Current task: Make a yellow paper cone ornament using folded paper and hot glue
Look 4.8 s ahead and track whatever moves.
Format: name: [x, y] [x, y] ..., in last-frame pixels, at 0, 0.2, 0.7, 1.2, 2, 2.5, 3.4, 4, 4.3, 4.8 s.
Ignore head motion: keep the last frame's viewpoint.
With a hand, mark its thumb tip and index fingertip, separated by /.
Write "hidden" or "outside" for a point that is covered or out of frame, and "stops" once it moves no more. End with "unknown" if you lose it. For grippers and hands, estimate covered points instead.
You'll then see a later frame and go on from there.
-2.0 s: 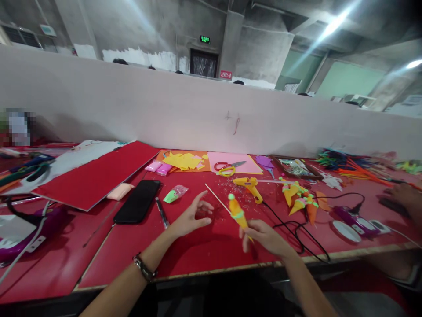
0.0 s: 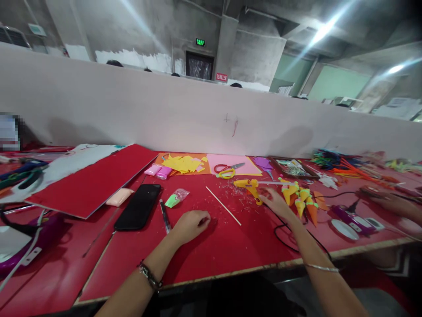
yellow hot glue gun: [251, 187] [250, 185] [274, 189] stops
red and yellow scissors: [229, 169] [229, 169] [229, 169] [229, 169] [227, 169] [225, 169] [188, 213] [180, 214] stops
left hand: [207, 221]/[208, 225] [207, 221]/[208, 226] [208, 223]/[210, 226] [208, 224]/[210, 226] [207, 225]/[210, 226] [209, 220]/[211, 221] [184, 201]/[191, 193] [178, 199]/[182, 195] stops
right hand: [261, 195]/[261, 190] [252, 195]/[253, 191] [275, 199]/[278, 196] [230, 184]/[229, 178] [219, 178]/[221, 174] [223, 176]/[223, 172] [203, 195]/[197, 184] [211, 174]/[216, 171] [217, 171]/[216, 171] [221, 170]/[221, 172]

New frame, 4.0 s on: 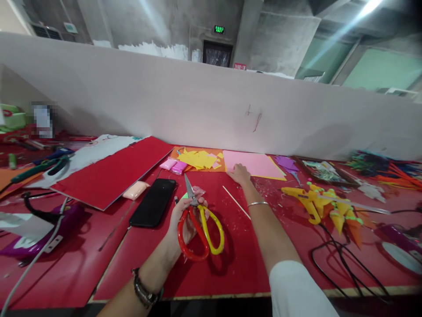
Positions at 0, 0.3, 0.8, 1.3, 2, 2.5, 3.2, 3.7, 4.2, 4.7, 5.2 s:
red and yellow scissors: [198, 217] [199, 217] [197, 218] [197, 218] [196, 218] [171, 251] [193, 248] [192, 248] [192, 247] [193, 251] [186, 248]
pink paper sheet: [252, 165] [252, 164] [246, 161] [247, 163] [242, 163] [212, 202] [211, 206] [211, 206] [211, 206] [211, 203] [216, 203]
thin wooden stick: [240, 207] [240, 207] [240, 207] [240, 207] [240, 207] [240, 207] [253, 209] [243, 165] [231, 163] [238, 166] [238, 166]
stack of yellow paper sheets: [280, 172] [280, 172] [276, 168] [252, 165] stops
left hand: [194, 199]/[198, 194] [194, 200]/[197, 198] [194, 198]/[198, 196] [193, 197]/[197, 196] [193, 197]/[197, 196] [176, 215]/[180, 203] [196, 223]/[198, 217] [194, 220]/[196, 216] [195, 222]/[197, 215] [196, 223]/[198, 217] [191, 222]/[192, 214]
right hand: [228, 171]/[233, 168] [234, 169]/[234, 169] [239, 169]/[239, 170] [228, 171]/[235, 169] [236, 174]/[232, 172] [228, 251]/[227, 250] [264, 219]/[262, 218] [251, 181]/[249, 178] [236, 174]/[234, 170] [226, 185]/[231, 176] [242, 174]/[241, 175]

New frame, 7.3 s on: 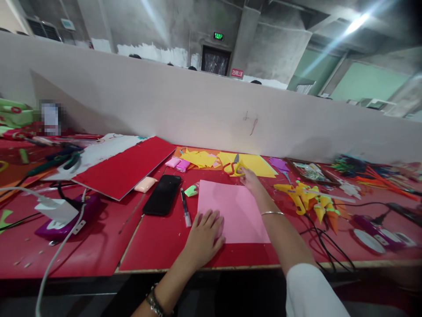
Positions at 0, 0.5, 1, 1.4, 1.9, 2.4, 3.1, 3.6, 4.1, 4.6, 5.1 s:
red and yellow scissors: [234, 166] [216, 167] stops
pink paper sheet: [234, 211] [234, 211] [234, 211] [234, 211] [234, 211] [234, 211] [239, 218] [241, 219] [240, 221] [240, 219] [241, 223]
left hand: [224, 236]/[226, 218] [225, 237]/[226, 218] [229, 245]/[227, 224] [224, 251]/[224, 229] [223, 251]/[225, 230] [199, 229]/[198, 216] [187, 224]/[185, 219] [184, 231]/[183, 227] [184, 227]/[181, 231] [181, 225]/[180, 225] [180, 229]/[181, 228]
right hand: [241, 167]/[240, 167] [223, 166]/[223, 166] [200, 192]/[195, 190] [188, 191]/[181, 188] unknown

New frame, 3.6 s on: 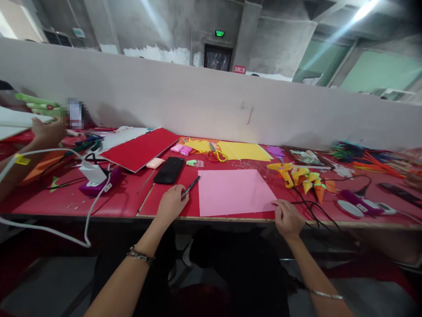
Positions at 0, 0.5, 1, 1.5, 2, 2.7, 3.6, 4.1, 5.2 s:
pink paper sheet: [235, 191] [234, 192] [233, 190] [233, 193] [229, 187] [230, 180] stops
black pen with clear cap: [191, 187] [189, 182] [187, 176] [185, 181] [176, 189] [227, 185] [250, 187] [235, 184] [228, 190]
left hand: [186, 194]/[184, 193] [185, 190]/[183, 195] [183, 189]/[182, 191] [182, 192]/[183, 193] [174, 190]/[180, 193] [221, 180]/[221, 185] [231, 184]/[233, 183] [231, 179]/[234, 181] [228, 181]/[232, 189]
right hand: [277, 207]/[271, 201] [277, 208]/[271, 202] [277, 209]/[273, 201] [275, 211]/[272, 204] [241, 203]/[237, 185] [244, 196]/[240, 181] [241, 175]/[238, 180] [233, 169]/[233, 177] [226, 181]/[230, 184]

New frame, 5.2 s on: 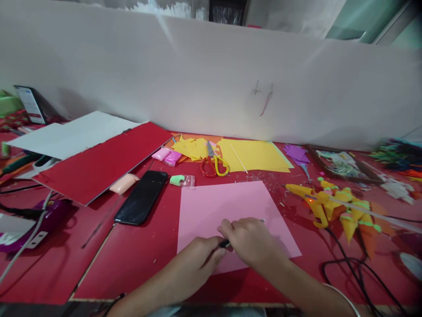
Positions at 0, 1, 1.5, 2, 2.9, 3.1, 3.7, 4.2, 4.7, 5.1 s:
thin wooden stick: [239, 159] [239, 159] [248, 163] [229, 147] stops
black pen with clear cap: [226, 242] [247, 229] [247, 231] [248, 230] [250, 231] stops
stack of yellow paper sheets: [253, 156] [253, 156] [253, 156] [258, 154] [259, 154] [258, 154] [257, 152] [255, 149] [256, 145] [256, 146]
left hand: [224, 247]/[231, 255] [204, 170]/[206, 165] [246, 170]/[239, 163] [255, 171]/[256, 160] [251, 170]/[255, 160] [253, 166]/[254, 161] [237, 168]/[249, 160] [245, 158]/[242, 158] [245, 152]/[240, 154] [247, 151]/[240, 153]
right hand: [224, 229]/[229, 233] [250, 220]/[235, 209] [245, 221]/[234, 210] [242, 218]/[234, 211] [242, 222]/[235, 213] [243, 220]/[235, 213] stops

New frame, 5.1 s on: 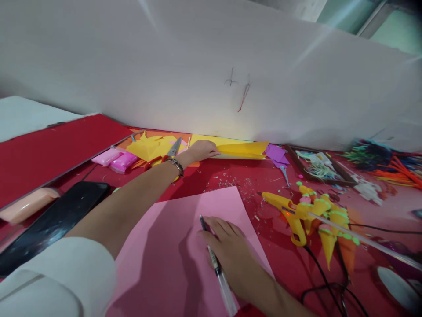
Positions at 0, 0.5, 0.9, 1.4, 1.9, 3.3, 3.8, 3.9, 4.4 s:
stack of yellow paper sheets: [231, 147] [231, 144] [232, 141] [227, 149] [229, 149] [233, 153] [238, 161] stops
right hand: [209, 249]/[198, 238] [208, 248]/[197, 237] [209, 248]/[197, 236] [206, 249]/[197, 235] [207, 250]/[198, 236] [208, 249]/[198, 235] [208, 246]/[198, 233] [208, 245]/[197, 234] [210, 240]/[199, 230]

